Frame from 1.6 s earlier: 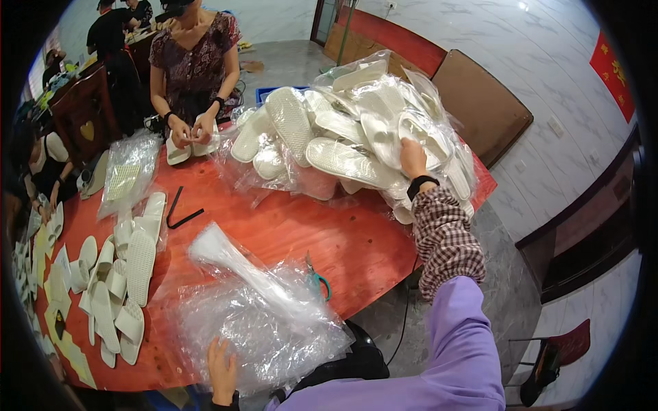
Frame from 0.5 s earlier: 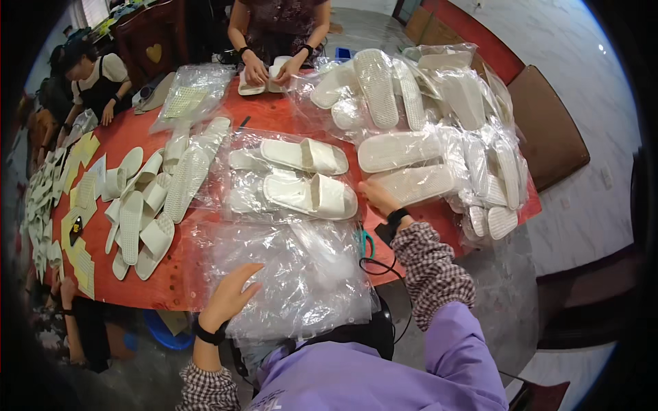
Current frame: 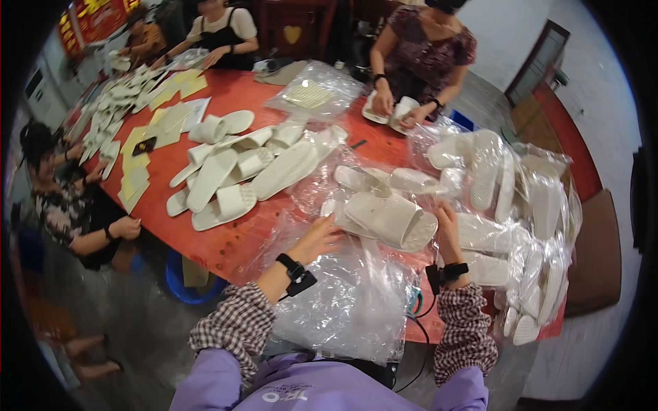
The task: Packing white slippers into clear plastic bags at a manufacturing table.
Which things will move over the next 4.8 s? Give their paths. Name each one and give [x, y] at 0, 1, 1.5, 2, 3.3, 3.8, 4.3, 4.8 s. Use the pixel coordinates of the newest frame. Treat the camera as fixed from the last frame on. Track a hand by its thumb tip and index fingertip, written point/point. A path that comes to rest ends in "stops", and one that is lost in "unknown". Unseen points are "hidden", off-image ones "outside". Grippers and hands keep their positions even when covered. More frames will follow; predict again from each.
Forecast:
clear plastic bag: [382, 206] [365, 117] hidden hidden [504, 220] [470, 363] [476, 369] [360, 309]
white slipper: [389, 220] [193, 199] stops
clear plastic bag: [329, 185] [329, 185] [354, 199] [371, 161] [330, 154] hidden hidden hidden
white slipper: [360, 217] [360, 217] [358, 218] [347, 174] [244, 165] stops
white slipper: [355, 179] [355, 179] [367, 185] [336, 144] [269, 127] stops
left hand: [332, 218]/[335, 217] [239, 210]/[244, 194] [276, 294]/[284, 270] [300, 290]/[306, 268] [291, 286]/[295, 264] [272, 252]/[294, 250] [274, 307]/[263, 272] [289, 313]/[278, 283]
right hand: [431, 210]/[425, 199] [394, 129]/[387, 128] [392, 213]/[390, 213] [389, 47]/[383, 47] [413, 152]/[398, 149] [412, 320]/[410, 322] [427, 319]/[426, 316] [394, 265]/[401, 263]

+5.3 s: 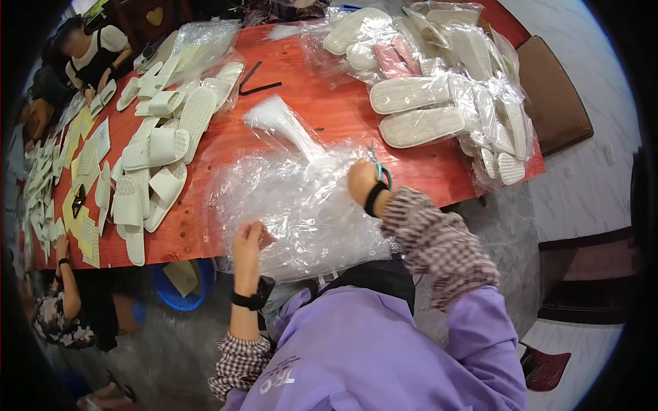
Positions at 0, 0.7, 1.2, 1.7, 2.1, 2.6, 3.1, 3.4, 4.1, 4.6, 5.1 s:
clear plastic bag: [416, 110] [416, 110] [416, 110] [419, 115] [423, 103] [275, 128] [276, 126] [210, 106] outside [389, 72] [315, 171]
white slipper: [423, 126] [423, 126] [423, 126] [423, 131] [424, 106] [278, 150] [286, 141] [214, 118] [196, 173] stops
white slipper: [410, 95] [410, 95] [410, 95] [410, 95] [410, 95] [410, 95] [286, 103] [213, 84] [186, 106] stops
stack of clear plastic bags: hidden hidden hidden [300, 216] [300, 216] [300, 216] [300, 216] [300, 216] [300, 216] [296, 217] [299, 194]
left hand: [256, 227]/[260, 230] [248, 229]/[220, 204] [349, 218]/[326, 208] [309, 214]/[306, 209] [313, 213]/[313, 207] [318, 218]/[317, 208] [335, 215]/[337, 207] [339, 214]/[339, 207] [322, 219]/[323, 199] [265, 205]/[261, 182] [255, 205]/[265, 192]
right hand: [358, 181]/[361, 175] [377, 205]/[371, 182] [355, 224]/[348, 179] [426, 144]/[439, 132] [424, 96]/[430, 89] [350, 94]/[348, 91] [347, 103]/[342, 96] [214, 46]/[216, 52] unknown

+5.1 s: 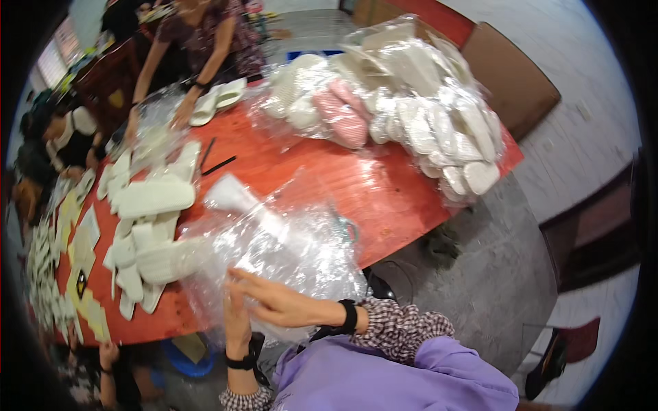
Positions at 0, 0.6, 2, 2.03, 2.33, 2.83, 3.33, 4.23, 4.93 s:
clear plastic bag: [272, 247] [282, 261] hidden hidden hidden hidden hidden hidden hidden
clear plastic bag: [422, 125] [422, 125] [298, 197] [297, 195] [209, 178] [94, 131] [329, 39] [256, 264] [294, 264]
white slipper: [413, 123] [413, 123] [297, 198] [299, 197] [239, 180] [128, 216] [142, 238] stops
white slipper: [440, 125] [440, 125] [330, 195] [330, 192] [274, 165] [128, 197] [124, 219] stops
stack of clear plastic bags: [272, 262] [276, 274] [281, 285] [279, 285] [280, 281] [284, 281] [296, 270] [275, 271] [282, 277]
left hand: [228, 286]/[237, 270] [222, 295]/[241, 285] [258, 306]/[269, 315] [260, 304]/[270, 314] [261, 304]/[271, 313] [260, 298]/[271, 301] [240, 285]/[258, 278] [254, 285]/[266, 282] [223, 293]/[218, 272]
right hand: [257, 306]/[229, 280] [420, 156]/[413, 164] [289, 171]/[297, 165] [290, 169]/[297, 167] [217, 140]/[223, 136] [101, 29]/[109, 27] outside [252, 301]/[242, 263] [360, 227]/[357, 204]

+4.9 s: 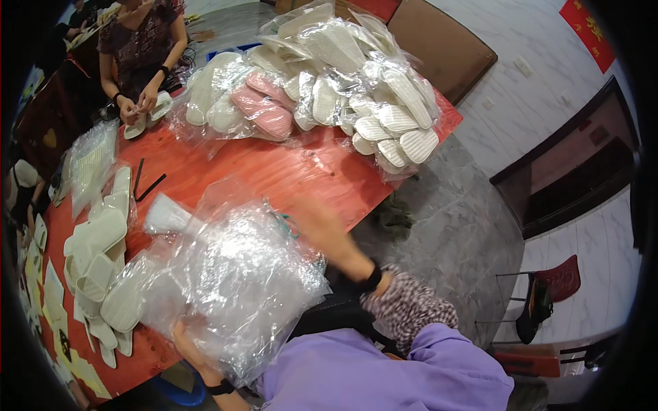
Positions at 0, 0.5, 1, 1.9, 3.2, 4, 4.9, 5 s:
clear plastic bag: [405, 149] [417, 146] [336, 112] [61, 116] [202, 275] [221, 259] hidden hidden
white slipper: [417, 144] [427, 145] [342, 101] [140, 155] stops
white slipper: [393, 154] [404, 151] [332, 124] [148, 194] stops
stack of clear plastic bags: [236, 288] [231, 287] [231, 286] [218, 294] [214, 285] [226, 272] [230, 282] [231, 282]
left hand: [181, 322]/[172, 300] [181, 327]/[179, 309] [193, 328]/[188, 308] [194, 322]/[196, 302] [198, 325]/[196, 299] [188, 322]/[193, 311] [192, 335]/[195, 327] [192, 334]/[195, 326]
right hand: [295, 223]/[288, 200] [395, 158]/[398, 140] [347, 115]/[341, 107] unknown

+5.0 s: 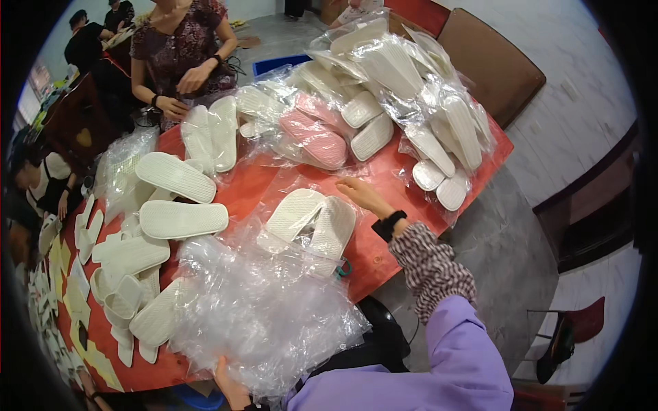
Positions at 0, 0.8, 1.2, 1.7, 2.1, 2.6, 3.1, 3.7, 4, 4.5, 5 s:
clear plastic bag: [308, 226] [173, 219] [46, 291] [50, 300] [35, 271] [160, 365] [228, 300] [247, 296] hidden hidden hidden
white slipper: [331, 234] [174, 204] [32, 286] [69, 326] [79, 328] hidden hidden hidden hidden hidden hidden
white slipper: [289, 219] [221, 213] [62, 304] [91, 316] hidden hidden hidden hidden hidden hidden hidden
stack of clear plastic bags: [264, 313] [262, 314] [251, 307] [247, 310] [244, 311] [248, 307] [243, 313] [254, 304] [228, 305] [105, 349] [190, 357]
left hand: [220, 360]/[224, 352] [235, 350]/[242, 341] [246, 343]/[245, 329] [249, 341]/[242, 328] [235, 343]/[229, 328] [212, 337]/[220, 329] [226, 344]/[231, 328] [238, 353]/[241, 340] [208, 364]/[202, 347] outside [240, 374]/[208, 352]
right hand: [334, 189]/[331, 191] [194, 141]/[205, 138] [32, 212]/[40, 215] [28, 248]/[31, 242] unknown

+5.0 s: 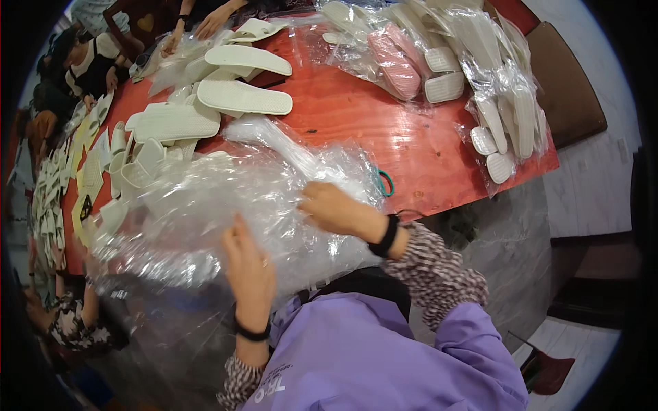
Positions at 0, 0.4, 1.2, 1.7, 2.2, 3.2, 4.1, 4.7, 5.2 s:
stack of clear plastic bags: [206, 226] [210, 218] [266, 209] [272, 199] [263, 195] [292, 212] stops
clear plastic bag: [492, 142] [492, 142] [492, 142] [492, 142] [492, 142] [492, 142] [486, 122] [149, 79] [133, 106]
white slipper: [500, 167] [500, 167] [500, 167] [500, 167] [500, 167] [500, 167] [490, 126] [138, 127] [137, 143]
white slipper: [483, 141] [483, 141] [483, 141] [483, 141] [483, 141] [483, 141] [477, 123] [106, 82] [96, 187]
left hand: [256, 254]/[234, 216] [261, 228]/[248, 196] [303, 212]/[290, 181] [335, 210]/[315, 183] [339, 228]/[328, 198] [286, 235]/[274, 192] [300, 234]/[281, 194] [298, 222]/[284, 192] [256, 231]/[244, 212]
right hand: [308, 224]/[296, 207] [340, 227]/[326, 195] [352, 191]/[344, 169] [349, 160]/[347, 134] [345, 205]/[337, 181] [356, 204]/[355, 176] [492, 139]/[491, 129] [174, 51]/[181, 58] [134, 89]/[141, 90]

